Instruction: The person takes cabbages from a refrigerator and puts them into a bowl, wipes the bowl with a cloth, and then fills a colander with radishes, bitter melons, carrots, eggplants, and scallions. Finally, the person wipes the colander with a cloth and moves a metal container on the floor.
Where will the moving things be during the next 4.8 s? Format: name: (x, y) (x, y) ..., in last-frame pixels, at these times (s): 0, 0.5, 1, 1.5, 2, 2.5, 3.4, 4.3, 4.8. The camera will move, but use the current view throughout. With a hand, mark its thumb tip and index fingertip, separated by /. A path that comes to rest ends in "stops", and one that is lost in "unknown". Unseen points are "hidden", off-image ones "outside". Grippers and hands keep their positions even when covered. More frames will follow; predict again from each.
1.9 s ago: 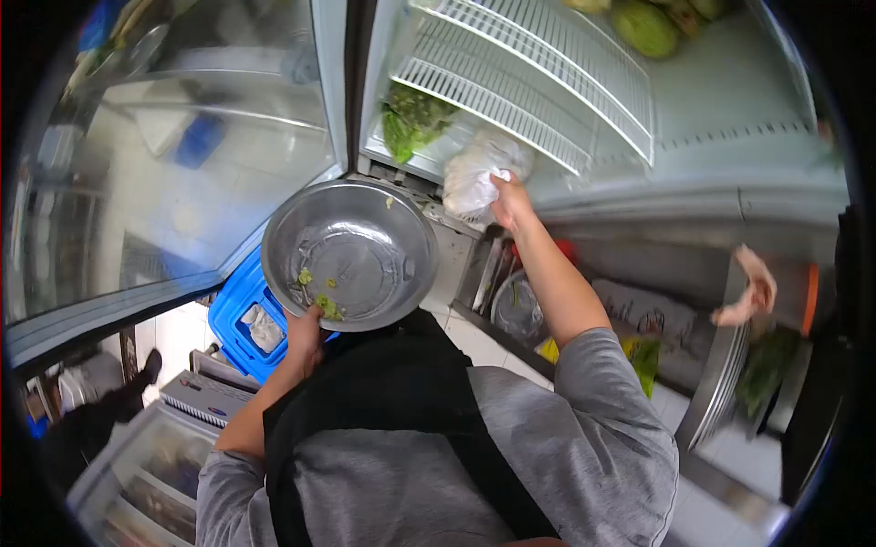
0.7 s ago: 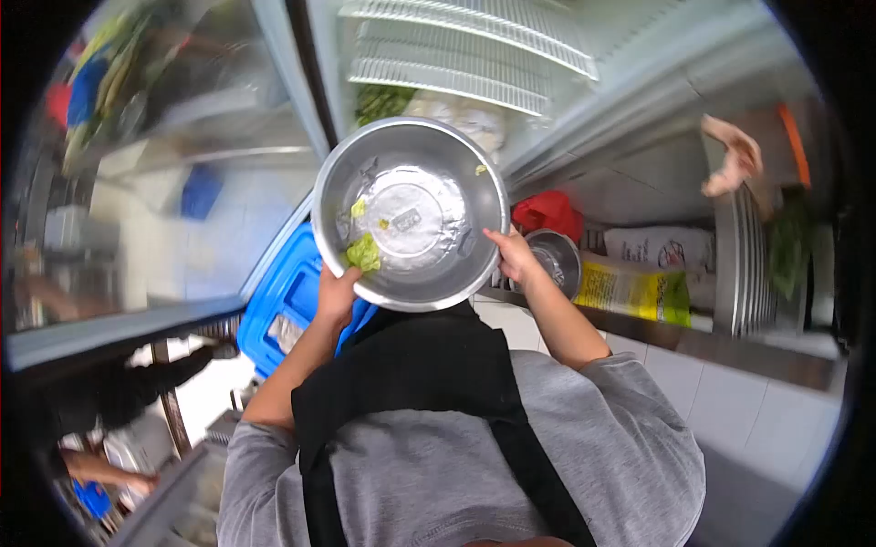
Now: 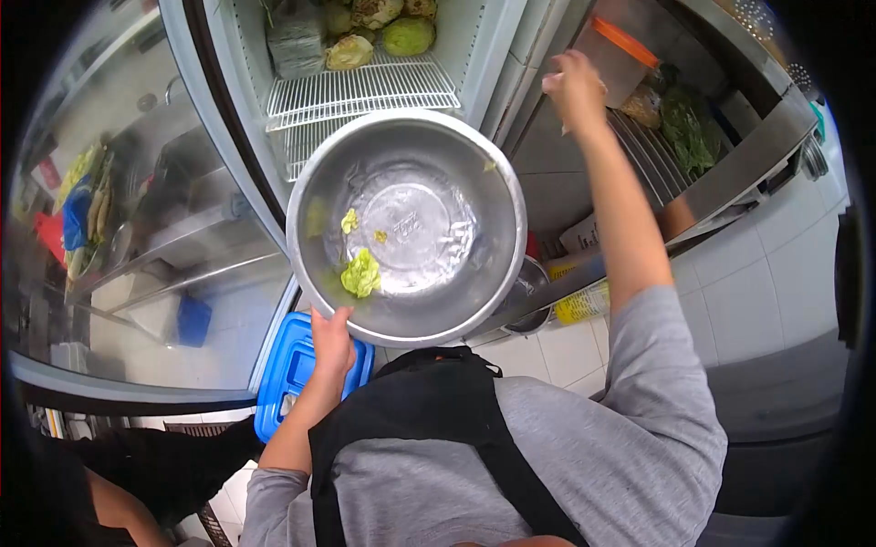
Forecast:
large steel bowl: (407, 228) (458, 173) (455, 133) (513, 74) (456, 87) hidden hidden hidden hidden
pink cloth: (558, 85) (501, 115) (477, 231) (496, 233) (518, 235) (749, 90) hidden (424, 331) (604, 241)
lettuce leaf scrap: (361, 273) (381, 186) (490, 292) hidden hidden hidden hidden hidden hidden
left hand: (350, 305)/(331, 279) (371, 214)/(372, 202) (345, 195)/(335, 167) (359, 169)/(344, 126) (310, 177)/(296, 146) (221, 160)/(271, 44) (328, 329)/(317, 313) (404, 309)/(399, 309) (92, 325)/(67, 337)
right hand: (549, 72)/(556, 57) (467, 100)/(468, 85) (481, 249)/(476, 252) (539, 115)/(533, 93) (501, 245)/(492, 213) unknown

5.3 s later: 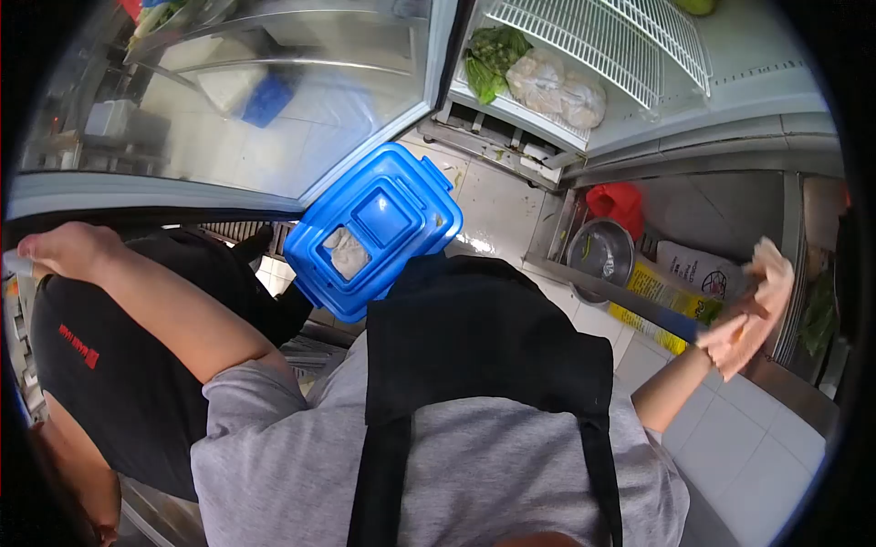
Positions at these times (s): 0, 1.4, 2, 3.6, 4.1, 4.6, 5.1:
pink cloth: (753, 312) (703, 326) (703, 252) outside (592, 210) (605, 195) (688, 46)
glass refrigerator door: (233, 96) (209, 1) (209, 1) (209, 1) outside outside (208, 2)
left hand: (32, 246)/(32, 222) (464, 223)/(479, 196) (315, 238)/(300, 220) (242, 252)/(240, 246) (82, 131)/(81, 104) (105, 169)/(106, 146) (226, 252)/(230, 245)
right hand: (755, 273)/(767, 249) (724, 342)/(717, 314) (723, 261)/(713, 244) outside (587, 206)/(583, 202) (627, 184)/(616, 181) (684, 53)/(686, 44)

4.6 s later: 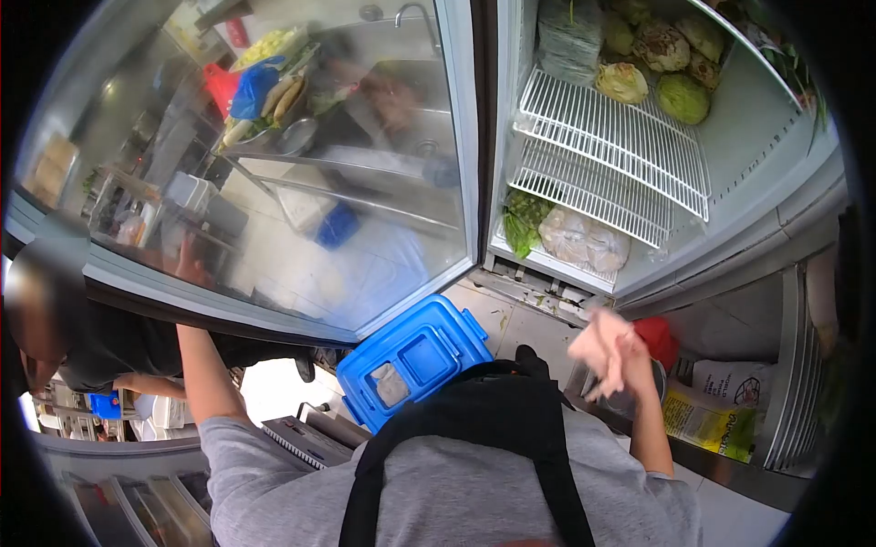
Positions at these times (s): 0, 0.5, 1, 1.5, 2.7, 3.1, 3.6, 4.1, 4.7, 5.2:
pink cloth: (601, 349) (678, 180) (543, 259) (753, 87) (548, 137) (505, 224) (465, 151) outside hidden (431, 116)
glass refrigerator door: (281, 157) (286, 161) (286, 161) (286, 161) (286, 161) (286, 161) (286, 161) (232, 166) (207, 160) (192, 129)
left hand: (199, 268)/(201, 251) (290, 365)/(293, 360) (419, 350)/(421, 343) (469, 315)/(467, 304) (380, 373)/(379, 362) (378, 416)/(374, 407) (191, 361)/(187, 348) (115, 278)/(123, 250) (101, 291)/(118, 262) (123, 311)/(140, 280)
right hand: (621, 337)/(614, 334) (676, 188)/(678, 175) (566, 217)/(557, 217) (758, 113)/(752, 92) (559, 116)/(555, 99) (517, 193)/(514, 192) (446, 171)/(449, 138) unknown

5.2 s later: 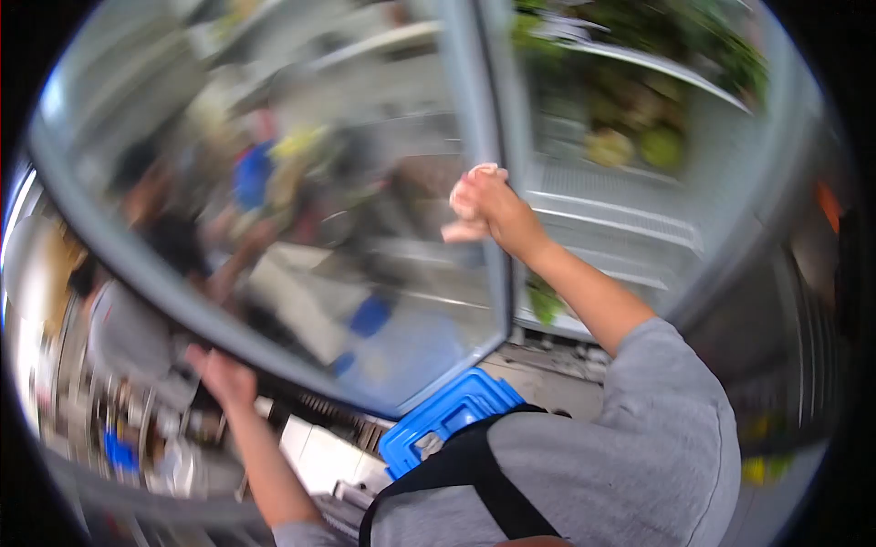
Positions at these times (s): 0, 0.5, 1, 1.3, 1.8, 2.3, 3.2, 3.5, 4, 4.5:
pink cloth: (474, 200) (803, 337) (815, 332) stops
glass refrigerator door: (287, 198) (412, 230) stops
steel colander: hidden hidden (254, 437) (252, 458) (281, 482) (284, 483) (399, 492) (489, 444) (563, 372) (537, 375)
blue plastic bag of produce: (253, 175) (253, 175) (253, 175) (235, 472) (259, 504) (259, 507) (410, 528) (479, 467) (547, 387) (524, 387)
long curved bitter melon: hidden hidden hidden (260, 418) (279, 456) (290, 455) (422, 452) (522, 393) (608, 316) (565, 321)
short cut white radish: hidden hidden hidden (274, 456) (298, 494) (308, 494) (448, 501) (539, 444) hidden hidden
long white radish: hidden hidden hidden (251, 477) (284, 519) (292, 523) (466, 507) (541, 482) (609, 400) (455, 392)
long brown yam: hidden hidden (258, 445) (264, 495) (290, 532) (303, 534) (470, 504) (532, 479) (583, 442) (552, 442)
left hand: (195, 343)/(216, 321) (205, 390)/(216, 376) (172, 443)/(177, 439) (178, 465)/(185, 462) unknown
right hand: (478, 235)/(463, 221) (817, 319)/(837, 306) (577, 401)/(578, 372) (474, 493)/(469, 481) (331, 505)/(341, 504) (337, 492)/(341, 495) (482, 486)/(473, 481) (576, 433)/(564, 430) (654, 366)/(647, 368) (615, 357)/(609, 360)

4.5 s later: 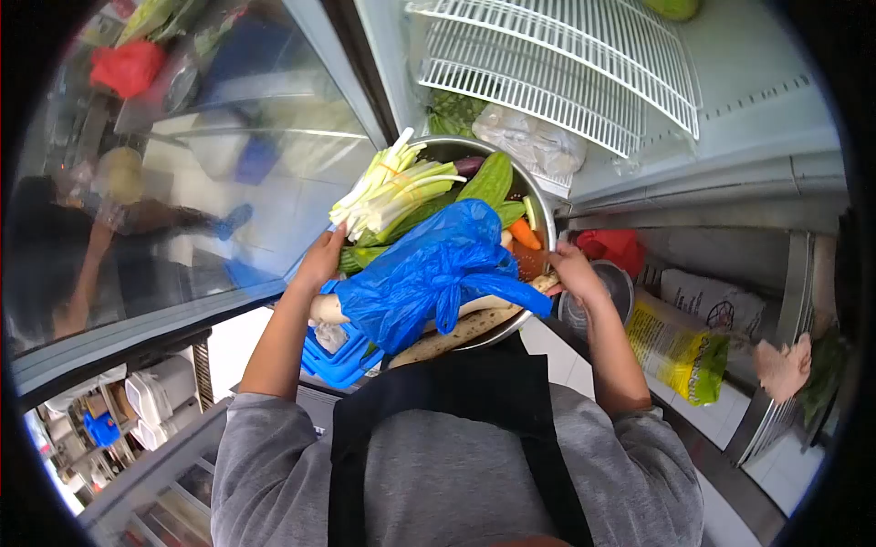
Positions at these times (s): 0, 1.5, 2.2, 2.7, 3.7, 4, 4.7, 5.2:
steel colander: (445, 246) (383, 281) (385, 280) (382, 285) (377, 273) stops
blue plastic bag of produce: (424, 273) (383, 328) outside outside (506, 0) stops
long curved bitter melon: (482, 189) (374, 250) (373, 273) (377, 271) (402, 249) (500, 168) (548, 52) (535, 58)
short cut white radish: hidden hidden (414, 314) (416, 315) hidden hidden (416, 286) (392, 247)
long white radish: (328, 309) hidden (384, 312) (382, 314) (344, 328) stops
long brown yam: (463, 330) (427, 338) (441, 310) (441, 316) (424, 295) stops
ridged green bitter melon: hidden hidden (399, 244) (394, 247) (376, 256) stops
left hand: (343, 220)/(345, 239) (316, 313)/(312, 316) (310, 314)/(312, 319) (310, 320)/(304, 323) (423, 290)/(389, 277) (445, 260)/(409, 217) (427, 294)/(406, 271) (386, 241)/(356, 228)
right hand: (544, 249)/(536, 247) (403, 293)/(379, 293) outside outside (413, 264)/(418, 226) (492, 172)/(507, 141) (555, 28)/(556, 29) (434, 275)/(408, 221)

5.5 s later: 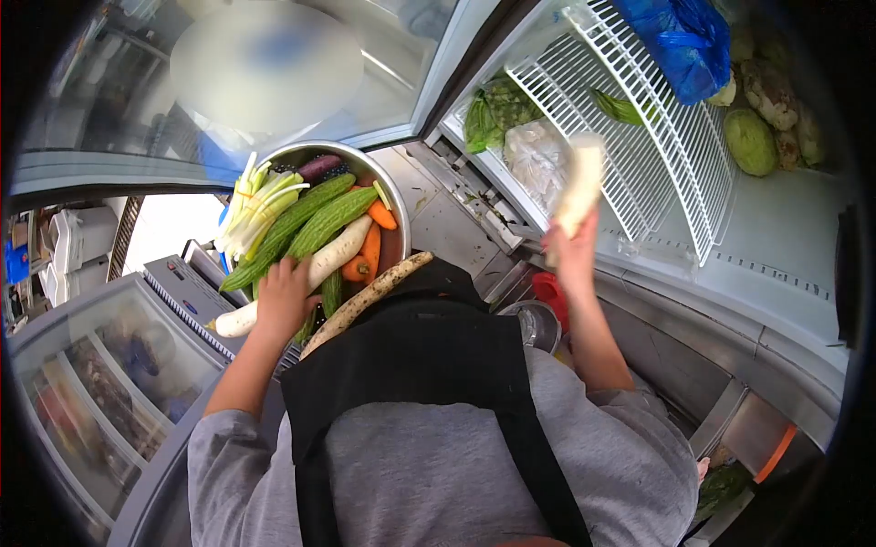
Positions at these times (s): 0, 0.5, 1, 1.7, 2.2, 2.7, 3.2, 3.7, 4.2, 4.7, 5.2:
short cut white radish: (578, 189) (637, 160) stops
long white radish: (308, 271) (344, 242) (454, 139) (656, 218) (659, 208) (662, 196) (662, 196) (662, 196) (662, 196) (662, 196) hidden
long brown yam: (367, 298) (367, 298) (390, 271) (415, 242) (390, 168) (442, 194) (650, 245) (663, 220) (670, 215) (670, 215) hidden
ridged green bitter melon: (328, 222) (328, 222) (328, 222) (328, 222) (328, 222) (328, 222) (337, 216) (318, 230) (337, 232) (573, 193) hidden
left hand: (319, 295)/(312, 249) (314, 302)/(305, 245) (486, 226)/(443, 158) (418, 252)/(414, 223) (340, 107)/(351, 51) (379, 125)/(382, 97) (363, 252)/(363, 225) (306, 287)/(301, 274) (306, 273)/(288, 242) (348, 271)/(321, 232) (346, 288)/(340, 246)
right hand: (552, 217)/(576, 191) (629, 152)/(647, 157) (461, 262)/(492, 202) (654, 196)/(673, 197) (661, 150)/(673, 146) (492, 283)/(509, 221) (646, 242)/(669, 237) (672, 185)/(677, 186) (486, 221)/(483, 180) (562, 241)/(588, 215) (655, 144)/(666, 144)

